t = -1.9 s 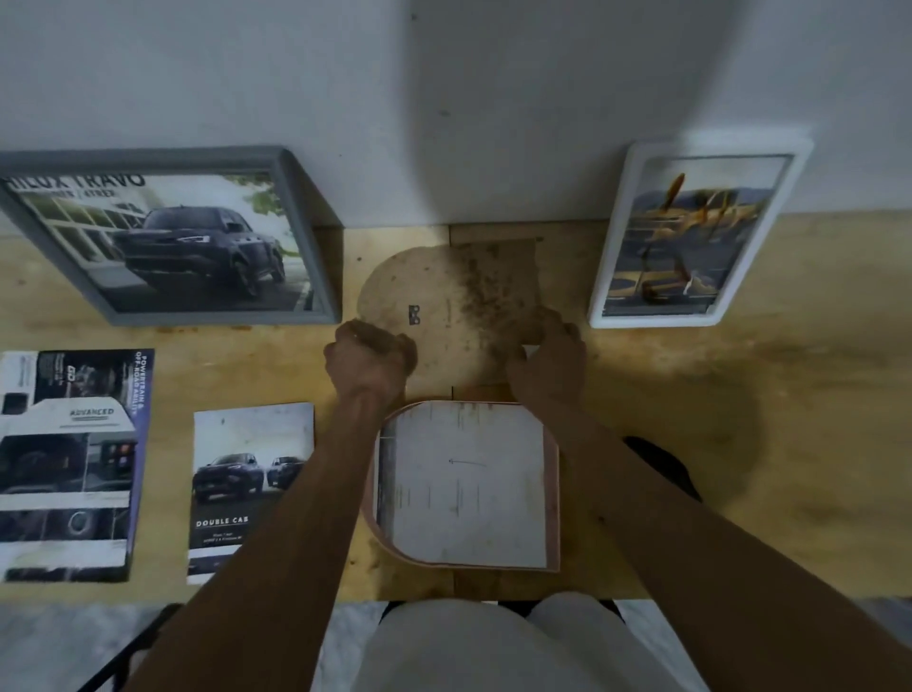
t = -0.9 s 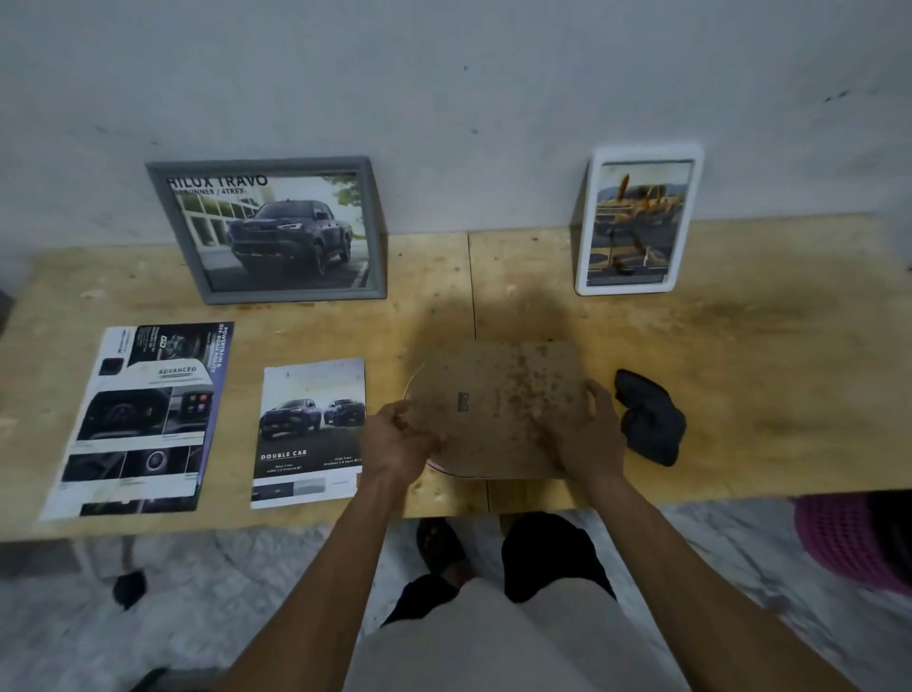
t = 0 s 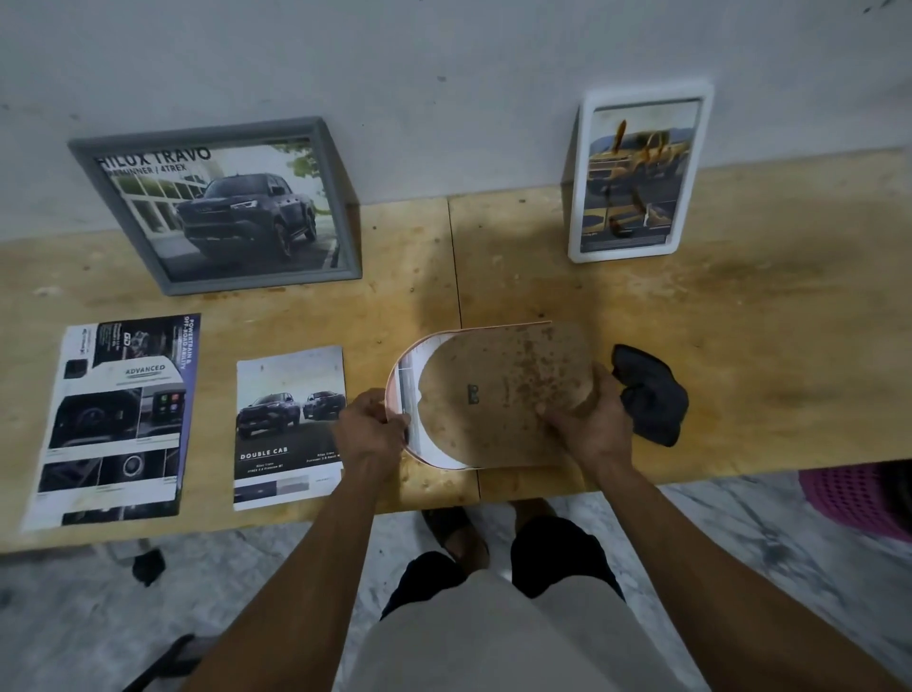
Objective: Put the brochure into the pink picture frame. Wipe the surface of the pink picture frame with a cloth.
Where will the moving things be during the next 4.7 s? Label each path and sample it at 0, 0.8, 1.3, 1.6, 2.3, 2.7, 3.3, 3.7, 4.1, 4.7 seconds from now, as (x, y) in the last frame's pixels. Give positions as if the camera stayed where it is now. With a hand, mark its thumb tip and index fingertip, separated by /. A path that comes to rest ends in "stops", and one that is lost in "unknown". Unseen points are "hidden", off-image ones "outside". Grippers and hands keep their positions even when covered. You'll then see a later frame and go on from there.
arched brown backing board: (506, 395) (476, 391) (474, 387) (474, 387) (472, 388) (473, 388) (472, 388) (469, 379) hidden hidden
pink arched picture frame: (449, 395) (472, 392) (471, 388) (472, 389) (470, 391) (471, 389) (471, 387) (471, 377) (434, 337) (466, 362)
left hand: (403, 416)/(392, 399) (399, 405)/(385, 397) (431, 407)/(402, 393) (450, 426)/(404, 391) (460, 437)/(433, 359) (444, 449)/(427, 359) (425, 406)/(405, 407) (393, 397)/(394, 393) (346, 295)/(352, 320) (383, 402)/(389, 387)
right hand: (542, 403)/(595, 362) (514, 399)/(561, 362) (514, 391)/(558, 342) (517, 388)/(543, 335) (491, 423)/(492, 357) (507, 436)/(497, 361) (499, 440)/(499, 371) (486, 452)/(494, 377) (483, 376)/(479, 348) (525, 365)/(545, 351)

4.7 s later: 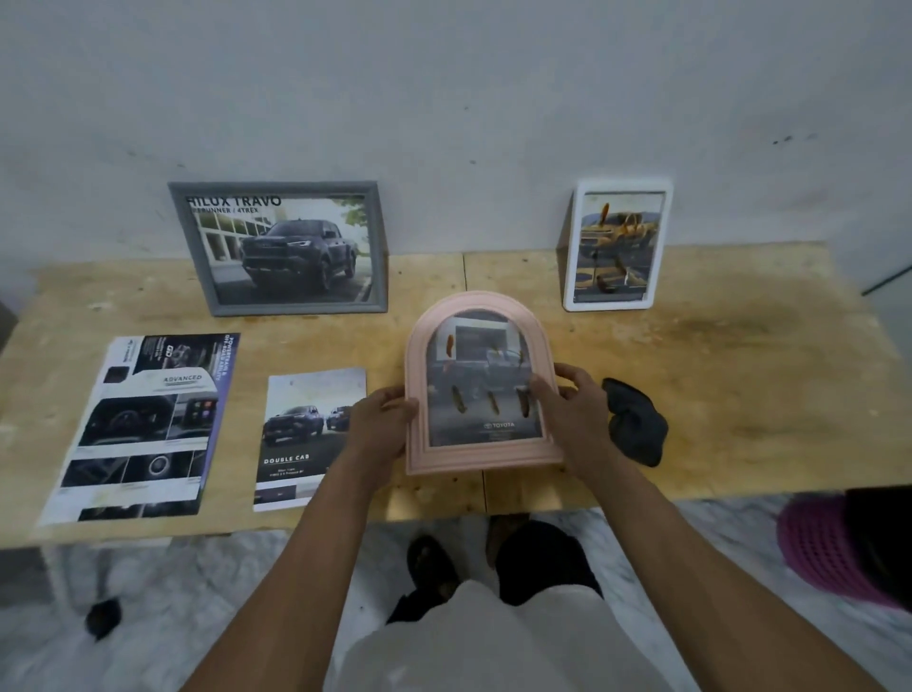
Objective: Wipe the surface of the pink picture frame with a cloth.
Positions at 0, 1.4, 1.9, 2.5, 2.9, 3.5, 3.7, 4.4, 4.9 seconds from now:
pink arched picture frame: (479, 382) (491, 397) stops
black cloth: (637, 422) (637, 422) (646, 430) (571, 374) (505, 352) (448, 375) (449, 410) (472, 357) (498, 384)
left hand: (411, 405)/(416, 394) (453, 426)/(440, 401) (453, 426)/(437, 400) (450, 388)/(438, 385) (440, 393)/(431, 365) stops
right hand: (535, 376)/(550, 369) (532, 414)/(538, 405) (592, 396)/(600, 372) (580, 373)/(584, 358) (521, 353)/(521, 342) (458, 382)/(453, 369) (462, 417)/(456, 409) (480, 382)/(472, 354) (509, 380)/(496, 360)

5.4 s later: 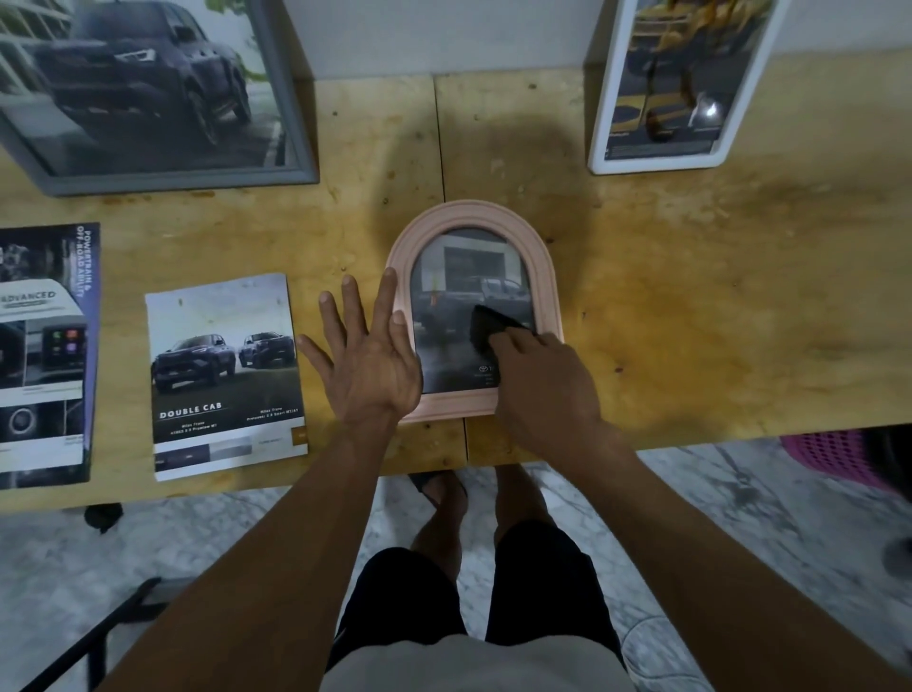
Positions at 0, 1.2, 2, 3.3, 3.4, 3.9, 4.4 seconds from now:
black cloth: (490, 327) (424, 266) (431, 323) (530, 363) (542, 368) (620, 298) (660, 319)
left hand: (393, 312)/(383, 271) (397, 312)/(383, 269) (396, 314)/(384, 273) (394, 314)/(385, 273) (395, 313)/(386, 272) (403, 315)/(390, 272) (406, 324)/(374, 293)
right hand: (506, 375)/(495, 338) (418, 317)/(413, 279) (447, 368)/(426, 329) (567, 384)/(556, 382) (580, 385)/(567, 386) (645, 340)/(645, 329) (608, 337)/(601, 309)

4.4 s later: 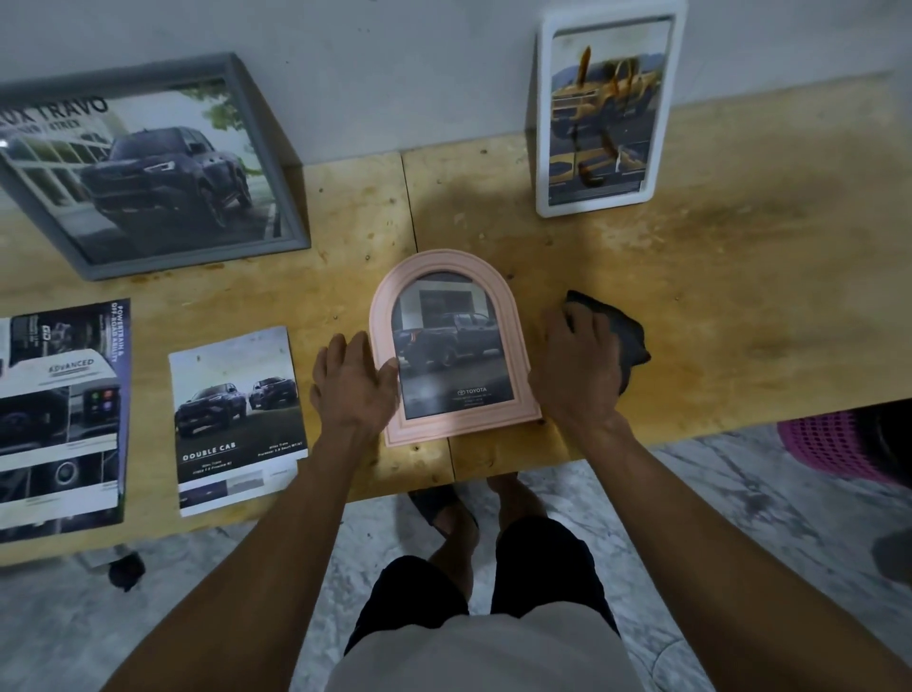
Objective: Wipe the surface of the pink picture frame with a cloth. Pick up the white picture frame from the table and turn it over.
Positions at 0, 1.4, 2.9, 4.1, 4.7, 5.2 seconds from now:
pink arched picture frame: (452, 347) (359, 187) (406, 115) stops
black cloth: (616, 335) (604, 349) stops
white picture frame: (606, 111) (606, 111) (606, 111) (606, 111) (591, 119) (616, 151)
left hand: (390, 359)/(361, 335) (278, 229)/(243, 206) (356, 149)/(331, 140) (505, 227)/(477, 206) (547, 116)/(528, 123) (563, 123)/(569, 142)
right hand: (562, 354)/(555, 331) (458, 218)/(477, 178) (474, 150)/(492, 119) (649, 217)/(678, 187) (677, 105)/(668, 103) (705, 113)/(681, 130)

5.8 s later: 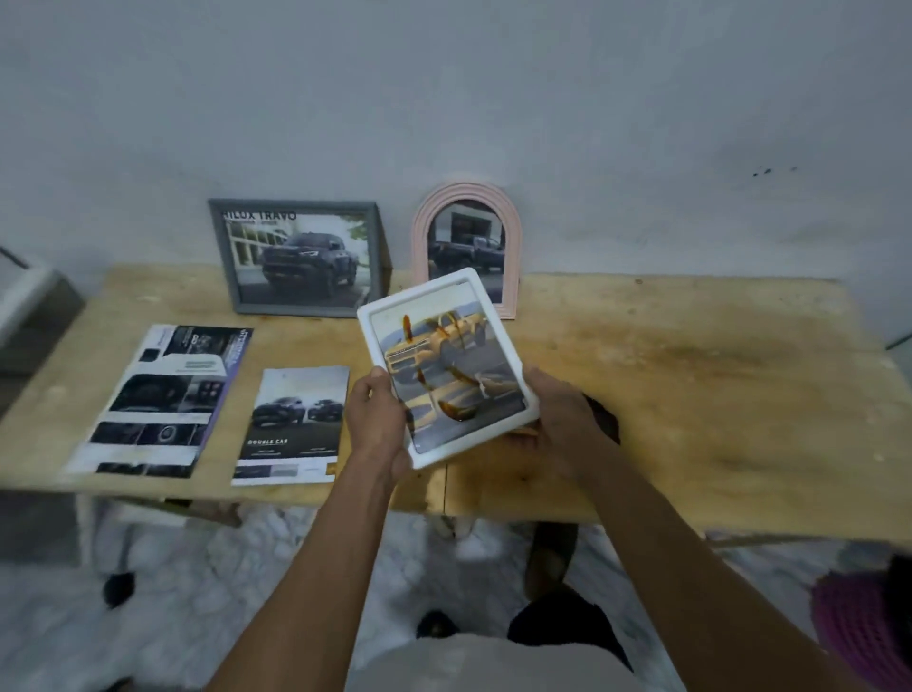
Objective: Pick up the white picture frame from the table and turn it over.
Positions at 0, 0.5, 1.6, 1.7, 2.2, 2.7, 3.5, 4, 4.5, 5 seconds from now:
white picture frame: (447, 367) (433, 356) (451, 423) (450, 417) (449, 412) stops
left hand: (379, 368)/(403, 378) (319, 350)/(348, 370) (392, 440)/(388, 429) (394, 435)/(390, 429) (396, 432)/(398, 422) (408, 402)/(395, 382) (404, 374)/(394, 375) (405, 370)/(391, 373) (415, 376)/(407, 382) (417, 374)/(394, 373)
right hand: (522, 363)/(506, 384) (496, 373)/(484, 360) (512, 427)/(514, 412) (509, 419)/(512, 407) (501, 427)/(509, 412) (480, 441)/(509, 401) (475, 444)/(506, 388) (475, 441)/(507, 390) (462, 465)/(510, 393) (463, 467)/(509, 395)

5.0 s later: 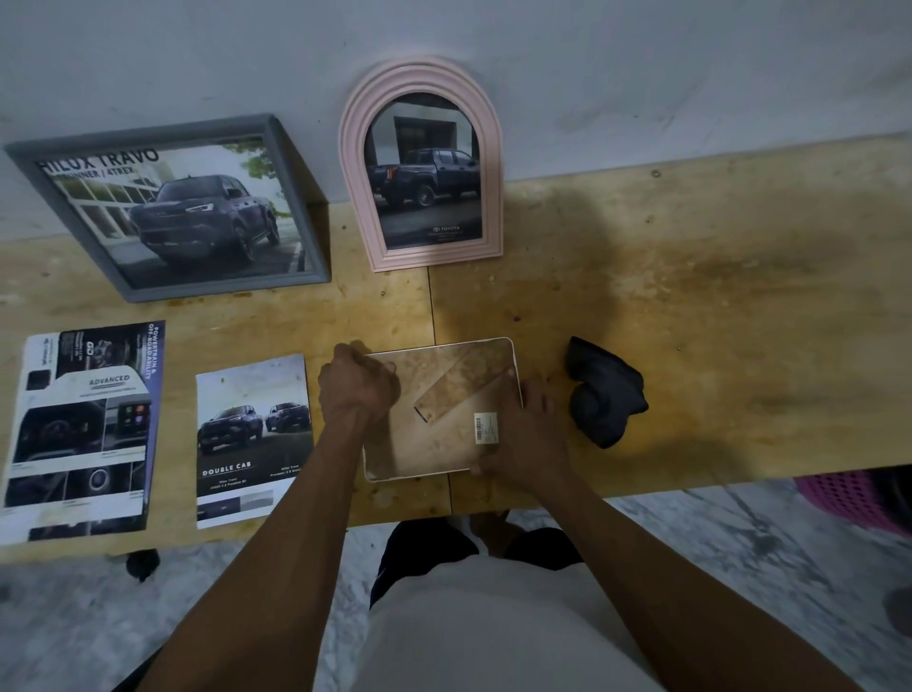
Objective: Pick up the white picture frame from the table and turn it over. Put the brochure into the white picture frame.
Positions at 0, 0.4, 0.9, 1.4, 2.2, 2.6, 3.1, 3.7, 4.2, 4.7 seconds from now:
white picture frame: (440, 408) (440, 409) (441, 408) (444, 407) (480, 403) (478, 405) (439, 417) stops
rectangular brown backing board: (440, 408) (439, 410) (440, 410) (433, 410) (393, 417) (385, 414) (431, 417) (562, 368) (624, 267) (618, 265)
left hand: (391, 359)/(361, 359) (392, 360)/(356, 361) (397, 410)/(380, 430) (387, 421)/(365, 435) (341, 429)/(338, 404) (323, 424)/(322, 391) (366, 397)/(369, 350) (499, 367)/(473, 336) (568, 294)/(550, 266) (552, 279)/(567, 275)
right hand: (467, 469)/(509, 368) (466, 472)/(509, 368) (468, 470)/(511, 369) (469, 468)/(514, 366) (457, 471)/(502, 381) (461, 405)/(487, 362) (463, 365)/(487, 343) (637, 368)/(664, 355) (697, 266)/(698, 257) (674, 277)/(679, 270)

